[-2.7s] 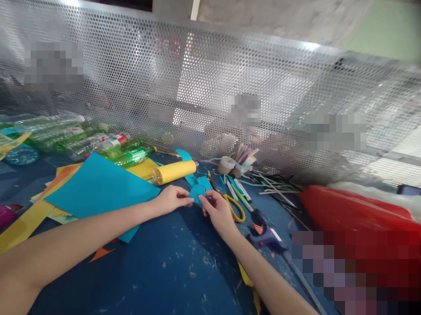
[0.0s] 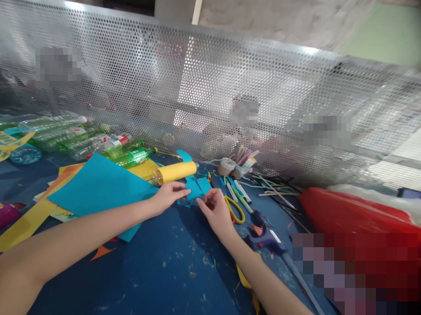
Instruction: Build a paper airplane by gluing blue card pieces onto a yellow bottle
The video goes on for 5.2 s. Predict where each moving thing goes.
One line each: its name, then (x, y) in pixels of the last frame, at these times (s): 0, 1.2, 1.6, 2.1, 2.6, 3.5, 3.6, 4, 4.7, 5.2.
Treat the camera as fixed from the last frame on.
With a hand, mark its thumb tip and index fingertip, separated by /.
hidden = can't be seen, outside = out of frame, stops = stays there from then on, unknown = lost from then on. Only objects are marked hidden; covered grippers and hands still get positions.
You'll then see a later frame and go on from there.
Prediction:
rectangular blue card strip: (205, 185) (205, 185) (205, 185) (207, 186) (208, 198) (219, 175) (214, 176) (209, 196) (203, 222) (214, 191)
small lobed blue card cutout: (193, 191) (187, 199) (189, 196) (183, 193) stops
left hand: (192, 191)/(187, 198) (176, 192)/(189, 189) (192, 208)/(195, 185) (183, 195)/(192, 181) (186, 197)/(194, 186) (190, 190)/(194, 189) (188, 186)/(192, 186) (189, 190)/(191, 183) (199, 220)/(197, 218) (201, 231)/(189, 228)
right hand: (198, 199)/(206, 199) (204, 198)/(198, 191) (214, 196)/(209, 192) (209, 201)/(205, 194) (208, 201)/(207, 195) (222, 185)/(222, 184) (220, 186)/(218, 183) (219, 189)/(215, 188) (205, 214)/(204, 205) (218, 185)/(213, 181)

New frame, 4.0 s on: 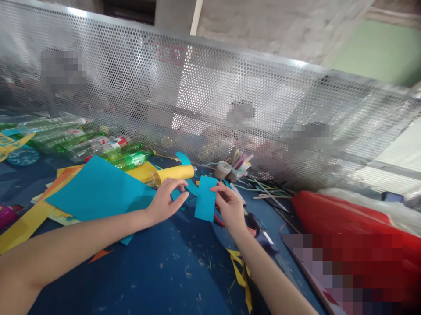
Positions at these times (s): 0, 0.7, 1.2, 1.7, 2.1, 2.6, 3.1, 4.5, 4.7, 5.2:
rectangular blue card strip: (206, 199) (199, 224) (210, 194) (220, 180) (205, 231) (205, 231) (204, 229) (204, 230) (201, 232) (199, 233)
left hand: (187, 192)/(188, 186) (195, 221)/(194, 219) (197, 233)/(186, 230) (195, 231)/(181, 230) (197, 240)/(198, 225) (198, 254)/(205, 238) (201, 255)/(205, 239) (201, 254)/(205, 238) (201, 246)/(205, 237) (197, 234)/(199, 215)
right hand: (216, 191)/(211, 191) (201, 216)/(201, 207) (215, 188)/(210, 184) (222, 176)/(218, 170) (207, 219)/(197, 209) (206, 205)/(203, 203) (319, 245)/(335, 269) (299, 224)/(305, 243) (250, 206)/(254, 213) (240, 196)/(238, 197)

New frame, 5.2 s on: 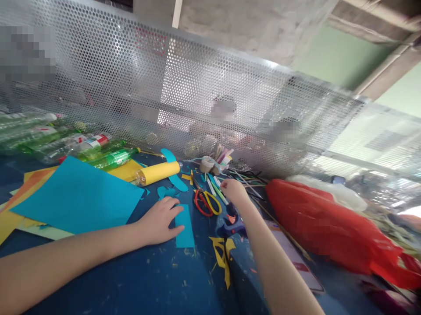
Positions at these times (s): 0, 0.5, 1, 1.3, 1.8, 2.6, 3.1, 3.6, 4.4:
rectangular blue card strip: (184, 227) (184, 227) (184, 235) (185, 235) (183, 236) (183, 236) (183, 236) (183, 235) (189, 231)
white marker pen: hidden hidden hidden (220, 184) (229, 173) (193, 207) (193, 207) (195, 198) (206, 207)
left hand: (182, 228)/(184, 210) (183, 229)/(185, 212) (182, 226)/(185, 211) (184, 237)/(185, 233) (178, 208)/(182, 198) (182, 213)/(183, 219) (184, 211)/(189, 214) (185, 235)/(181, 230) (182, 232)/(179, 217)
right hand: (222, 188)/(220, 189) (213, 191)/(215, 189) (223, 184)/(224, 186) (219, 187)/(222, 186) (228, 172)/(228, 169) (181, 203)/(188, 207) (181, 202)/(188, 208) (196, 193)/(195, 196) (202, 193)/(198, 204)

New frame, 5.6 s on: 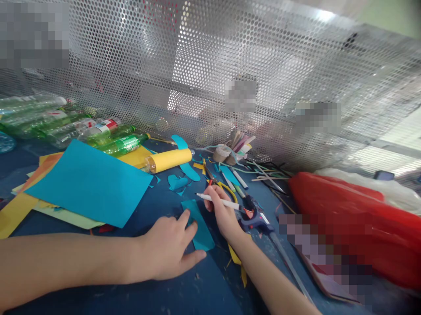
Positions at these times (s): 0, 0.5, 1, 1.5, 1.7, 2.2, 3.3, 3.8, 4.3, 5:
left hand: (205, 253)/(195, 224) (193, 248)/(197, 226) (194, 249)/(201, 228) (194, 250)/(200, 227) (194, 250)/(200, 228) (194, 249)/(200, 227) (193, 248)/(200, 228) (193, 248)/(202, 225) (187, 206)/(196, 200) (187, 205)/(194, 194)
right hand: (210, 186)/(208, 198) (195, 195)/(203, 201) (197, 196)/(205, 202) (195, 198)/(205, 207) (195, 199)/(204, 207) (196, 197)/(206, 204) (210, 196)/(219, 203) (210, 197)/(220, 204) (229, 182)/(223, 195) (205, 190)/(213, 202)

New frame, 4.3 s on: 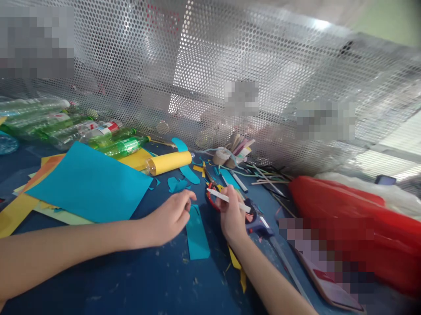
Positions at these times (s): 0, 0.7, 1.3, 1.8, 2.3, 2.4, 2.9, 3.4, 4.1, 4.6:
rectangular blue card strip: (197, 233) (197, 233) (197, 233) (197, 233) (197, 233) (195, 232) (190, 218) (191, 188) (187, 183) (186, 184)
red and yellow scissors: (213, 190) (213, 190) (213, 190) (213, 190) (213, 190) (217, 193) (222, 188) (214, 194) (208, 198) (209, 199)
left hand: (186, 209)/(195, 203) (186, 208)/(194, 196) (190, 204)/(190, 203) (191, 204)/(189, 204) (200, 228)/(191, 200) (198, 230)/(192, 203) (193, 207)/(196, 193) (197, 170)/(197, 172) (194, 166)/(194, 168) (194, 166)/(191, 169)
right hand: (229, 185)/(223, 198) (204, 193)/(212, 205) (213, 187)/(205, 197) (211, 186)/(204, 196) (230, 188)/(226, 187) (218, 191)/(223, 191) (221, 187)/(219, 190) (210, 185)/(202, 199) (202, 195)/(202, 209) (202, 196)/(201, 206)

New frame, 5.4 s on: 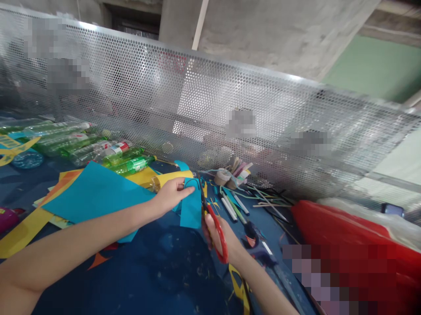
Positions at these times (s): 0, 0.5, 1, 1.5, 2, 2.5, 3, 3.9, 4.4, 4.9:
rectangular blue card strip: (191, 204) (188, 203) (182, 200) (177, 197) (188, 191) (181, 180) stops
left hand: (198, 187)/(198, 187) (196, 187)/(197, 188) (194, 186)/(196, 186) (191, 185)/(192, 181) (207, 201)/(207, 227) (193, 179)/(199, 190) (192, 178)/(194, 184) (196, 184)/(198, 187) (196, 185)/(199, 187) (194, 182)/(196, 190)
right hand: (204, 214)/(207, 232) (202, 214)/(208, 228) (202, 213)/(209, 228) (201, 214)/(209, 229) (206, 211)/(207, 226) (211, 215)/(206, 229) (207, 218)/(195, 218) (208, 215)/(198, 220) (210, 212)/(203, 227) (211, 212)/(205, 228)

